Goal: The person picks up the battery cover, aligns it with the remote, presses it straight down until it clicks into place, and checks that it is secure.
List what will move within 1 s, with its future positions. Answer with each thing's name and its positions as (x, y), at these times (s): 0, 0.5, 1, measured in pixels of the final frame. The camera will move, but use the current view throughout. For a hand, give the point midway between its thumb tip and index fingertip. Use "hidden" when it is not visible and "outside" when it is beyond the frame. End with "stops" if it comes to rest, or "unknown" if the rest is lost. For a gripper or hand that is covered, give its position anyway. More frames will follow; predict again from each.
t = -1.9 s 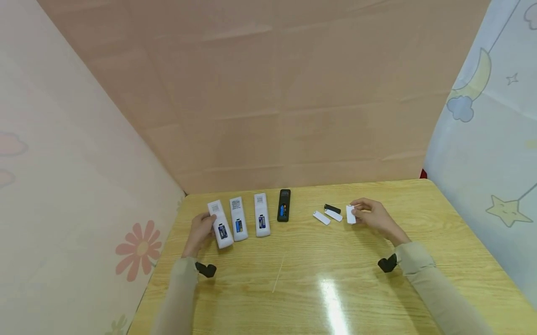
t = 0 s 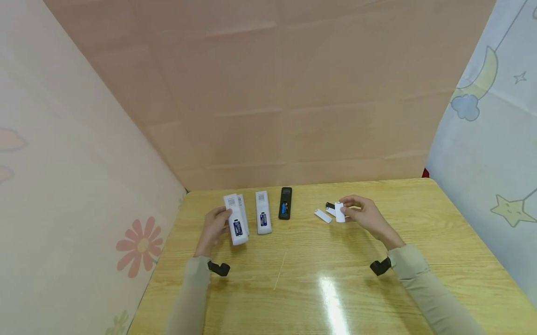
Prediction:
white remote control: (236, 220) (244, 218) (255, 218)
left hand: (231, 209) (240, 209) (251, 208)

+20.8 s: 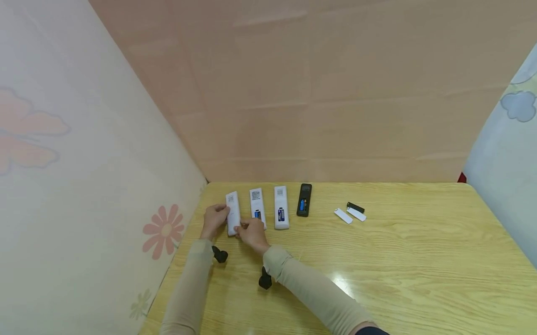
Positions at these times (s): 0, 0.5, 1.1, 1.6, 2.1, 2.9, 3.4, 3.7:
right hand: (239, 227) (238, 233) (238, 234) (240, 234) (238, 234) (253, 224) (270, 214) (283, 205)

